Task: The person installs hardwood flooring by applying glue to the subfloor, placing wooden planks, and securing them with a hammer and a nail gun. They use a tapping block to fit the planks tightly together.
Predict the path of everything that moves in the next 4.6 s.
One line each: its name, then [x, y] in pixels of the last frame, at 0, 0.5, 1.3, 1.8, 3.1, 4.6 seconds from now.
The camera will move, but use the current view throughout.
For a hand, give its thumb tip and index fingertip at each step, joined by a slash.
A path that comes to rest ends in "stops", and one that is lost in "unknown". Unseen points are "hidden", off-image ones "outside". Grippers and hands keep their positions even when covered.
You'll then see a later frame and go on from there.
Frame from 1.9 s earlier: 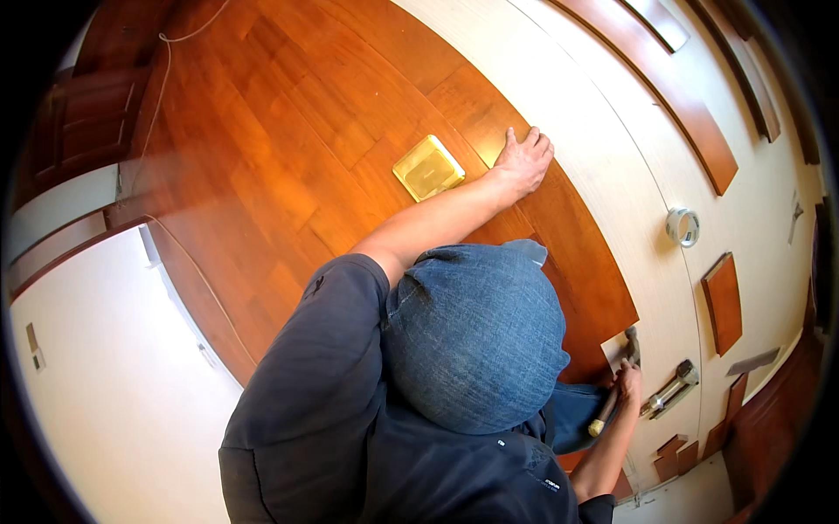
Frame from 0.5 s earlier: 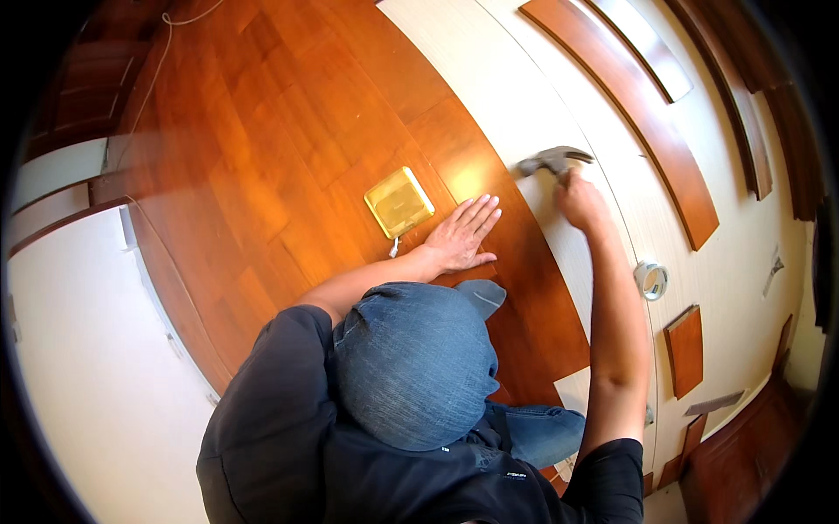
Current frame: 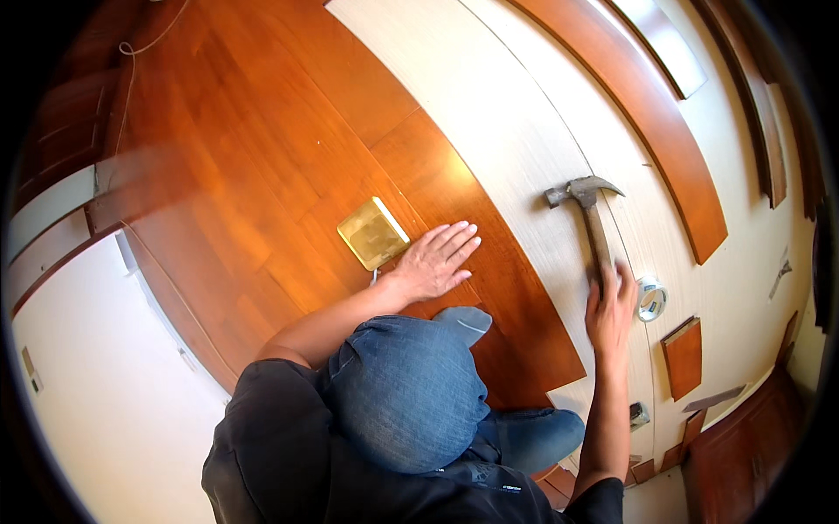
left hand: [469, 276]/[476, 236] [464, 155]/[451, 115] [411, 263]/[402, 222] [409, 219]/[384, 177] [442, 223]/[407, 182] [404, 170]/[392, 169]
right hand: [601, 286]/[609, 264] [568, 425]/[581, 419] [566, 440]/[575, 434] stops

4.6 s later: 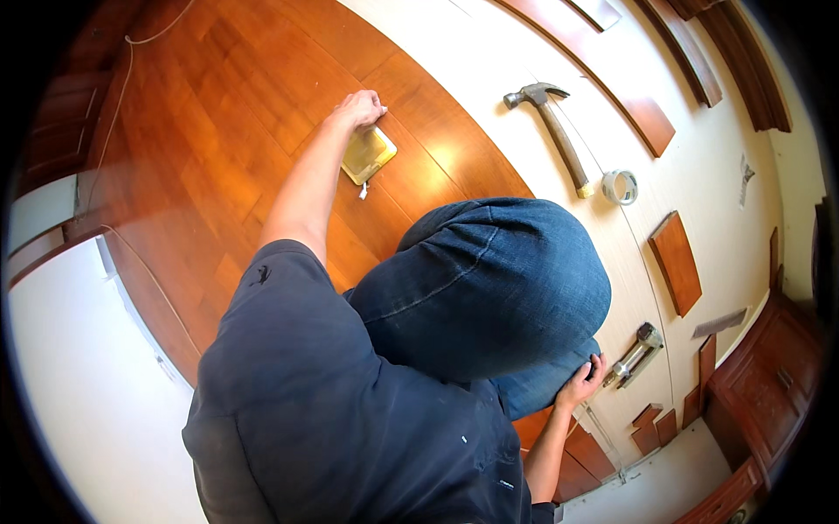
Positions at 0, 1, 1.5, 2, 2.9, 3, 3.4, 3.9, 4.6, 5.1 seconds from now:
left hand: [385, 108]/[374, 111] [362, 87]/[353, 89] [357, 90]/[350, 91] [355, 91]/[349, 91] [355, 93]/[350, 92] [355, 93]/[350, 92] [356, 94]/[349, 93] [350, 88]/[344, 90] [417, 174]/[427, 148] [456, 141]/[464, 132]
right hand: [589, 365]/[593, 357] [550, 288]/[553, 267] [402, 140]/[395, 118] [406, 146]/[397, 121] [405, 139]/[395, 116] [406, 140]/[397, 116] [401, 122]/[388, 101] [513, 263]/[511, 242] [618, 361]/[632, 356] [620, 346]/[642, 349]

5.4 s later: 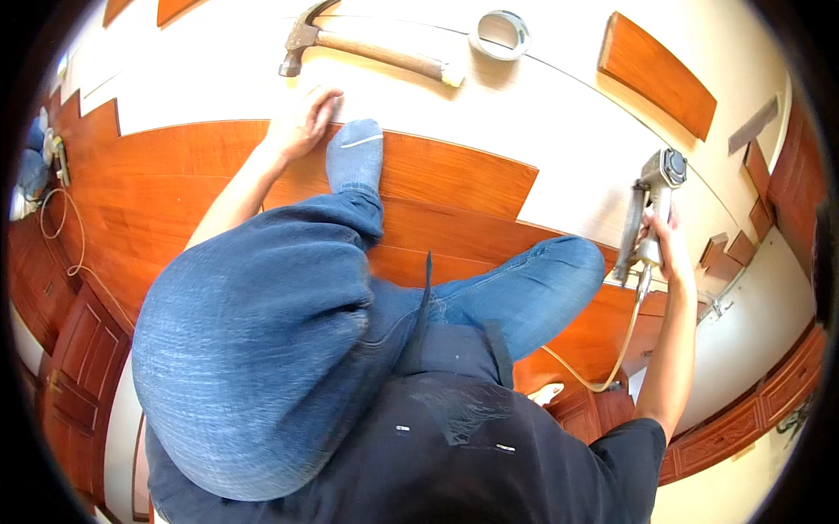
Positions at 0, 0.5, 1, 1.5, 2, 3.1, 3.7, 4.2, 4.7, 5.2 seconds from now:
silver pneumatic nail gun: [654, 210] [478, 133] [488, 131] [553, 150] [586, 136] [583, 141] [153, 71] [159, 105] [163, 108] [185, 100]
left hand: [331, 102]/[339, 94] [345, 116]/[354, 105] [342, 119]/[353, 105] [336, 120]/[348, 104] [339, 118]/[348, 104] [160, 109]/[161, 114] [172, 101]/[171, 110] stops
right hand: [650, 214]/[651, 199] [489, 174]/[485, 144] [500, 175]/[491, 155] [559, 192]/[546, 170] [594, 169]/[588, 150] [597, 168]/[584, 145] [166, 73]/[191, 72] [169, 116]/[196, 102] [174, 124]/[196, 111] [199, 119]/[216, 111]

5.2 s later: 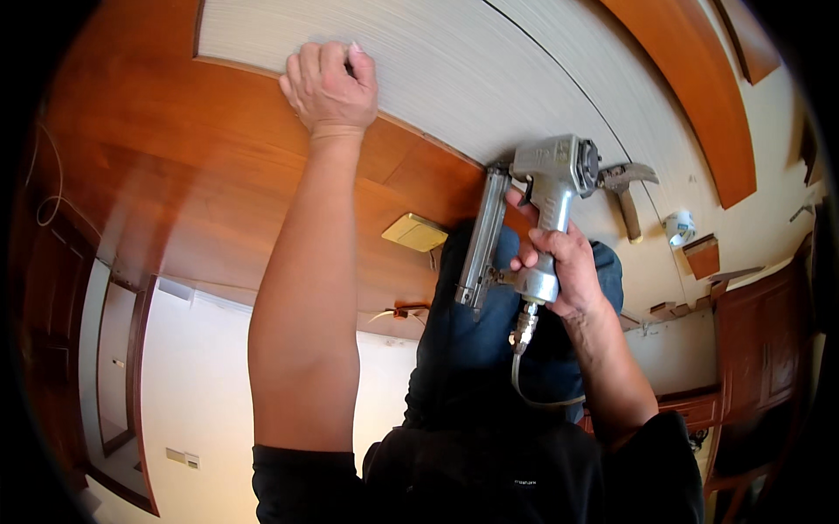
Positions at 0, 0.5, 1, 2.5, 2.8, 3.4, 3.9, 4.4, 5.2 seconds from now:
claw hammer with wooden handle: [627, 199] [627, 199] [627, 199] [627, 199] [627, 199] [627, 199] [627, 199] [627, 199] [604, 178]
silver pneumatic nail gun: [537, 210] [603, 250] [621, 252] [627, 274] [638, 305] [642, 291] [646, 299] [643, 383] [509, 393]
left hand: [356, 49]/[347, 58] [344, 50]/[334, 59] [340, 47]/[327, 59] [490, 127]/[477, 132] [529, 152]/[517, 153] [521, 143]/[508, 149] [518, 140]/[505, 145] [502, 114]/[490, 111] [590, 97]/[570, 70]
right hand: [534, 236]/[522, 200] [584, 282]/[580, 238] [594, 278]/[593, 237] [594, 286]/[589, 255] [609, 306]/[612, 275] [619, 295]/[614, 266] [622, 301]/[619, 277] [631, 376]/[631, 369] [507, 384]/[505, 380]

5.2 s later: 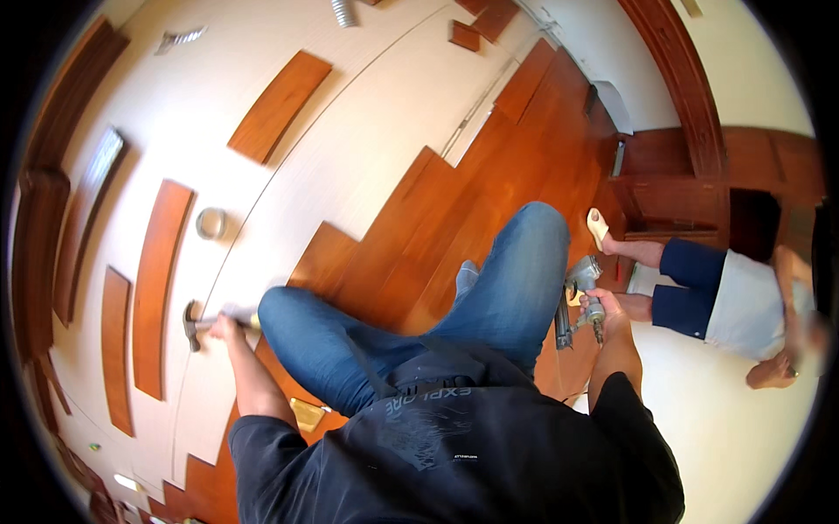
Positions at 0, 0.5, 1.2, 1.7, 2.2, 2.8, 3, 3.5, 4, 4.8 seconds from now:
claw hammer with wooden handle: [219, 324] [240, 316] [417, 117] [460, 98] [522, 45] [500, 53] [452, 69] [436, 70] [468, 40] [468, 40]
silver pneumatic nail gun: [581, 299] [567, 246] [635, 167] [628, 141] [597, 148] [596, 149] [594, 150] [600, 138] hidden hidden
small square wooden plank offcut: [464, 35] [464, 35] [464, 35] [464, 35] [464, 35] [464, 35] [464, 35] [464, 35] [468, 32] [441, 28]
medium-length wooden plank: [494, 18] [494, 18] [494, 18] [494, 18] [494, 18] [494, 18] [494, 18] [494, 18] [506, 17] outside
left hand: [214, 310]/[210, 321] [228, 313]/[215, 298] [384, 143]/[378, 120] [419, 129]/[413, 107] [484, 58]/[479, 37] [458, 82]/[453, 57] [419, 103]/[411, 78] [422, 104]/[405, 91] [457, 44]/[446, 53] [427, 30]/[423, 32]
right hand: [585, 287]/[582, 289] [574, 253]/[569, 255] [644, 181]/[639, 178] [622, 151]/[619, 146] [584, 155]/[595, 148] [583, 157]/[595, 151] [584, 158]/[596, 151] [596, 102]/[601, 101] [493, 20]/[498, 27] outside

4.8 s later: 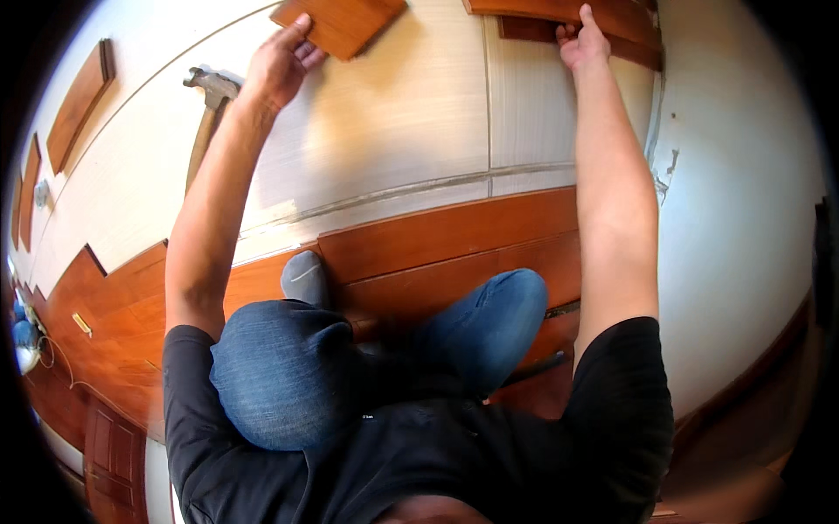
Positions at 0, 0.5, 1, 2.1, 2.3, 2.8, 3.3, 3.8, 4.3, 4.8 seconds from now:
claw hammer with wooden handle: [206, 124] [206, 124] [206, 124] [208, 160] [209, 150] [440, 312] [513, 167] [501, 173] [518, 155] [520, 162]
long wooden floor plank: [478, 227] [478, 227] [457, 214] [464, 203] stops
left hand: [312, 13]/[326, 11] [329, 148]/[333, 142] [350, 235]/[350, 210] [211, 139]/[181, 123] [212, 120]/[194, 115] [384, 247]/[384, 210] [343, 289]/[358, 272] [337, 294]/[352, 271] [339, 296]/[344, 276] [343, 297]/[347, 277]
right hand: [597, 12]/[583, 18] [538, 175]/[542, 174] [522, 168]/[529, 171] [467, 214]/[512, 203] [460, 217]/[507, 206] [403, 195]/[424, 170] [496, 156]/[497, 129] [487, 159]/[478, 136] [504, 147]/[495, 124] [505, 150]/[497, 126]

